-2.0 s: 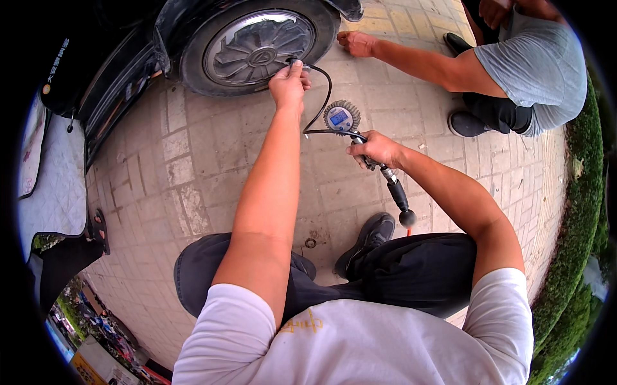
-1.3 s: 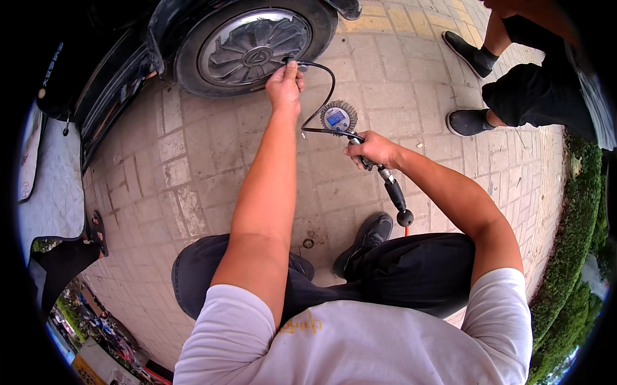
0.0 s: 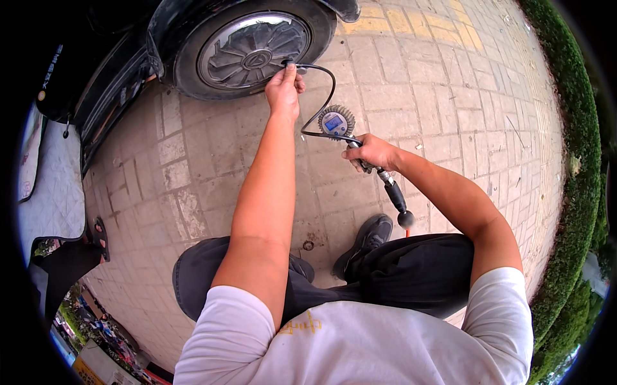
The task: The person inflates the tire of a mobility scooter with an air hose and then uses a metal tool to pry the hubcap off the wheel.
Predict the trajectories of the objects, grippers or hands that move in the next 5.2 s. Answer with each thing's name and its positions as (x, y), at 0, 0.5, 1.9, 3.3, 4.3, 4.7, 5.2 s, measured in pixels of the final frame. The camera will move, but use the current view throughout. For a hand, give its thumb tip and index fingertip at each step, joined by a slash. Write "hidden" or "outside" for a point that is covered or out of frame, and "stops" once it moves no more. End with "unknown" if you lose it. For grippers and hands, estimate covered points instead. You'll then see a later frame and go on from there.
tire inflator with digital gauge and black hose: (335, 122) (334, 122) (336, 121) (338, 129) (402, 145) stops
left hand: (293, 64)/(297, 71) (294, 63)/(300, 69) (293, 64)/(298, 68) (287, 65)/(291, 69) (208, 94)/(202, 100) (201, 85)/(188, 85) (217, 107)/(206, 114)

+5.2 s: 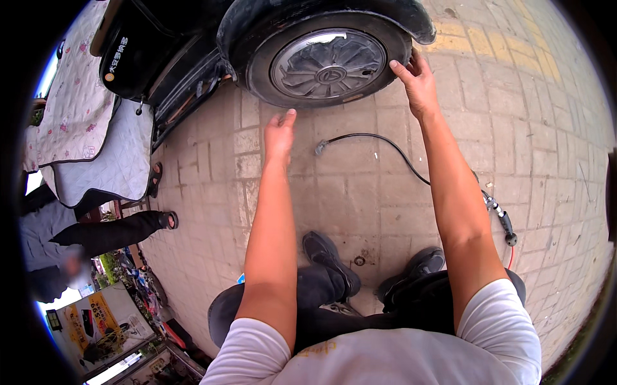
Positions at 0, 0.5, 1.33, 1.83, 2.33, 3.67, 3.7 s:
tire inflator with digital gauge and black hose: (476, 180) (476, 180) (472, 187) (572, 201) (554, 231) (581, 162) (581, 162)
left hand: (296, 111)/(285, 115) outside outside outside outside (224, 1)/(216, 2) (219, 4)/(210, 4)
right hand: (395, 62)/(406, 49) (381, 86)/(380, 80) (440, 203)/(446, 194) (532, 237)/(539, 238) (576, 206)/(572, 216) (506, 13)/(508, 17) (505, 13)/(507, 17)

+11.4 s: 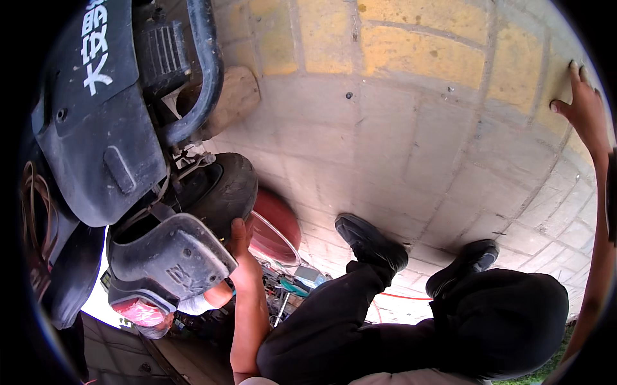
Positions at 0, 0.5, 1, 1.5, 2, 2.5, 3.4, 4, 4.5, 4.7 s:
tire inflator with digital gauge and black hose: hidden hidden hidden hidden hidden hidden (391, 270) (402, 263) (386, 212) (374, 224)
left hand: (234, 224)/(231, 213) (317, 284)/(310, 263) (332, 275)/(326, 243) (335, 274)/(332, 239) (332, 281)/(333, 245) (343, 263)/(350, 224) (362, 293)/(350, 255) (302, 230)/(301, 226) (246, 197)/(244, 194) (227, 202)/(216, 200)

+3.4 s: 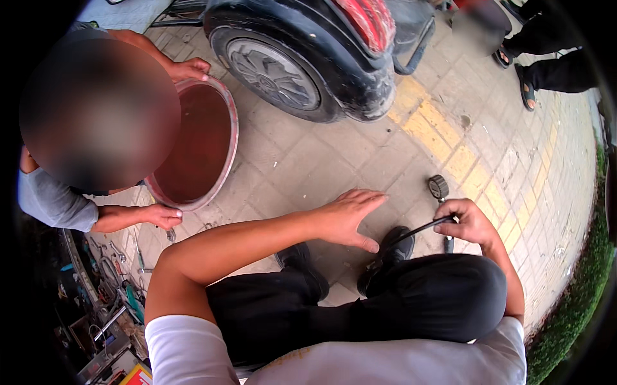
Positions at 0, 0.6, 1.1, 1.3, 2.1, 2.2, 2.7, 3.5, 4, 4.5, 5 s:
tire inflator with digital gauge and black hose: (438, 187) (422, 206) (406, 183) stops
left hand: (376, 241)/(386, 196) (283, 194)/(278, 193) (258, 131)/(259, 127) (241, 117)/(239, 105) (257, 104)/(256, 106) (260, 100)/(258, 103) (260, 92)/(250, 96) (249, 86)/(259, 88) (253, 89)/(265, 91) (262, 94)/(276, 96) (268, 93)/(278, 99)
right hand: (438, 229)/(440, 223) (366, 209)/(358, 189) (262, 149)/(277, 134) (265, 141)/(272, 140) (295, 136)/(293, 148) (295, 134)/(293, 143) (290, 130)/(289, 139) (318, 128)/(319, 125) (337, 128)/(343, 106) (344, 130)/(351, 109) (426, 203)/(436, 185)

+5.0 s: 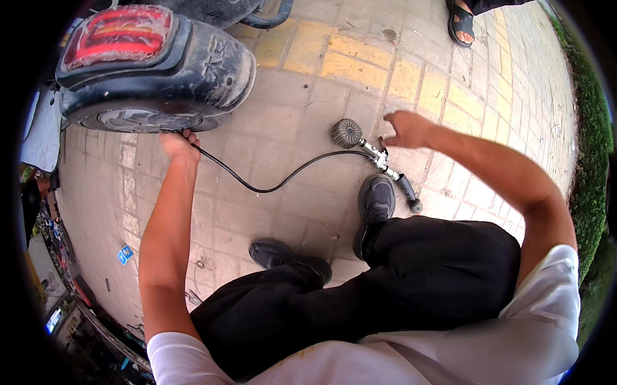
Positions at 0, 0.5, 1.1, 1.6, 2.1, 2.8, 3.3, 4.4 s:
tire inflator with digital gauge and black hose: (347, 133) (356, 123) (373, 49) (372, 50) (373, 45) (370, 44) (371, 46) (366, 44)
left hand: (169, 125)/(179, 125) (161, 124)/(176, 120) (166, 123)/(180, 113) (164, 132)/(178, 125) (166, 137)/(180, 130) (166, 156)/(181, 148) (171, 170)/(186, 162) (171, 161)/(188, 151)
right hand: (382, 142)/(386, 117) (375, 150)/(373, 132) (375, 69)/(382, 76) (373, 69)/(378, 76) (383, 70)/(385, 68) (382, 73)/(382, 70) (380, 82)/(384, 71) (381, 73)/(383, 70)

